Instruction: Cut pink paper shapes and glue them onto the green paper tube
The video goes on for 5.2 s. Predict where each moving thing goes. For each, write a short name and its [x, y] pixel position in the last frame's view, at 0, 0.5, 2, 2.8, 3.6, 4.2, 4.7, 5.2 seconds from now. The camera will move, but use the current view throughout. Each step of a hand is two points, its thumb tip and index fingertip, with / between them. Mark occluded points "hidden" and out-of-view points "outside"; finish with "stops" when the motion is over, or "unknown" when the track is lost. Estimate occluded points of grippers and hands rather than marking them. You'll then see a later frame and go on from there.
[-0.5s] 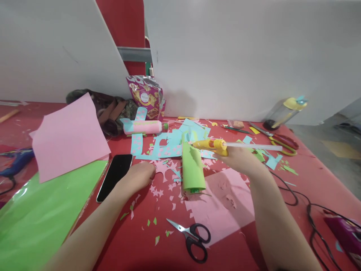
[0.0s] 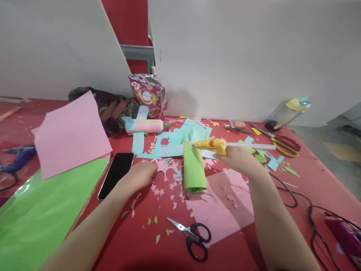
yellow hot glue gun: [212, 145] [213, 145] [218, 147] [221, 147] stops
small pink paper star: hidden hidden hidden [184, 148] [193, 145] stops
right hand: [217, 153]/[216, 153] [216, 154]/[216, 153] [224, 155]/[228, 159] [225, 153]/[228, 157] [228, 155]/[232, 159] [228, 155]/[232, 160] [229, 155]/[236, 161] [230, 155]/[229, 159]

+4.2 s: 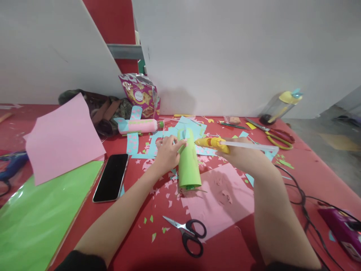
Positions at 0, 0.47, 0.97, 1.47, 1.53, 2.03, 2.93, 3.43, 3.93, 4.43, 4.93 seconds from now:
small pink paper star: hidden hidden hidden hidden hidden [153, 171] [176, 151] [182, 148] [185, 146] stops
left hand: [172, 153]/[185, 144] [169, 153]/[180, 146] [147, 183]/[152, 183] [143, 183]/[146, 189] [143, 183]/[145, 189] [153, 172]/[151, 177] [174, 151]/[173, 154] [182, 147]/[179, 151] [183, 148]/[180, 151] [188, 148]/[184, 153] [177, 151]/[182, 147]
right hand: [220, 151]/[224, 156] [221, 151]/[228, 156] [222, 150]/[222, 154] [216, 151]/[222, 158] [215, 151]/[220, 157] [213, 152]/[211, 152] [213, 153]/[213, 151] [220, 154]/[218, 155] [224, 153]/[224, 155] stops

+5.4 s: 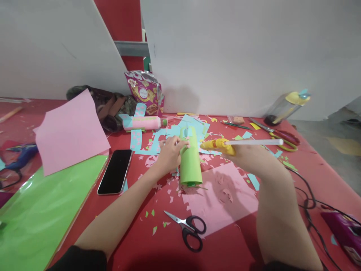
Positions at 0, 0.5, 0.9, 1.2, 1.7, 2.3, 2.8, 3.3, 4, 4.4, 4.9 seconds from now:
yellow hot glue gun: [219, 145] [219, 146] [217, 149] [214, 147] [211, 147] [210, 147] [213, 147] [215, 147] [212, 146] stops
left hand: [173, 153]/[187, 146] [158, 182]/[163, 181] [166, 179]/[168, 180] [166, 179]/[166, 182] [168, 182]/[169, 181] [168, 179]/[168, 184] [167, 179]/[168, 185] [166, 180]/[166, 184] [165, 176]/[167, 181] stops
right hand: [228, 152]/[227, 153] [229, 152]/[229, 155] [226, 155]/[230, 161] [220, 154]/[221, 158] [218, 154]/[217, 156] [216, 156]/[219, 160] [219, 156]/[220, 158] [222, 155]/[222, 157] [216, 156]/[220, 158] stops

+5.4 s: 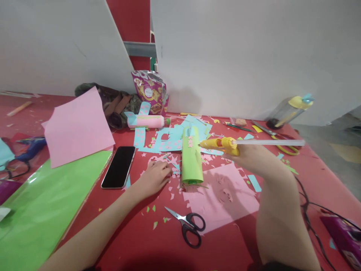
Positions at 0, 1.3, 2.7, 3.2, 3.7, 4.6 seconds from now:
left hand: [169, 175]/[170, 177] [189, 150]/[185, 155] [181, 152]/[188, 148] [177, 153]/[190, 151] [159, 168]/[164, 168] [153, 177]/[155, 181]
right hand: [227, 152]/[227, 152] [230, 152]/[229, 152] [230, 151]/[229, 152] [232, 151]/[230, 153] [231, 149]/[230, 152] [222, 158]/[225, 160]

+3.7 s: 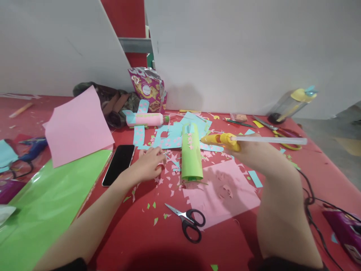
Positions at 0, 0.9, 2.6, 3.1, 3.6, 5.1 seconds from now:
yellow hot glue gun: [223, 140] [215, 145] [215, 145] [223, 145] stops
small pink paper star: hidden hidden hidden [161, 169] [184, 156] [192, 152]
left hand: [158, 165]/[164, 166] [153, 175]/[155, 179] [156, 173]/[157, 180] [163, 168]/[155, 173] [186, 159]/[176, 161] [185, 156]/[184, 154]
right hand: [230, 145]/[230, 148] [222, 155]/[225, 156] [223, 155]/[229, 157] [229, 155]/[229, 153] [229, 154]/[233, 154] [231, 153]/[232, 154]

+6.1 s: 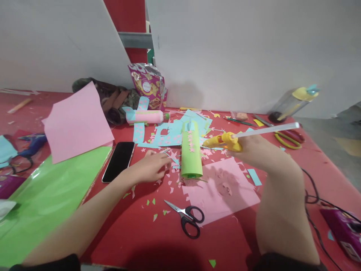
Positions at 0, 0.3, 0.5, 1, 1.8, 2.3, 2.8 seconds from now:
yellow hot glue gun: [225, 141] [223, 144] [221, 147] [217, 147] [216, 147] [216, 146] [224, 145]
left hand: [163, 170]/[168, 171] [158, 177]/[163, 180] [159, 176]/[161, 181] stops
right hand: [230, 150]/[232, 151] [230, 153]/[228, 153] [227, 156]/[225, 156] [224, 157]/[225, 157] [223, 159]/[228, 157] [223, 157]/[228, 156] [229, 155]/[232, 156]

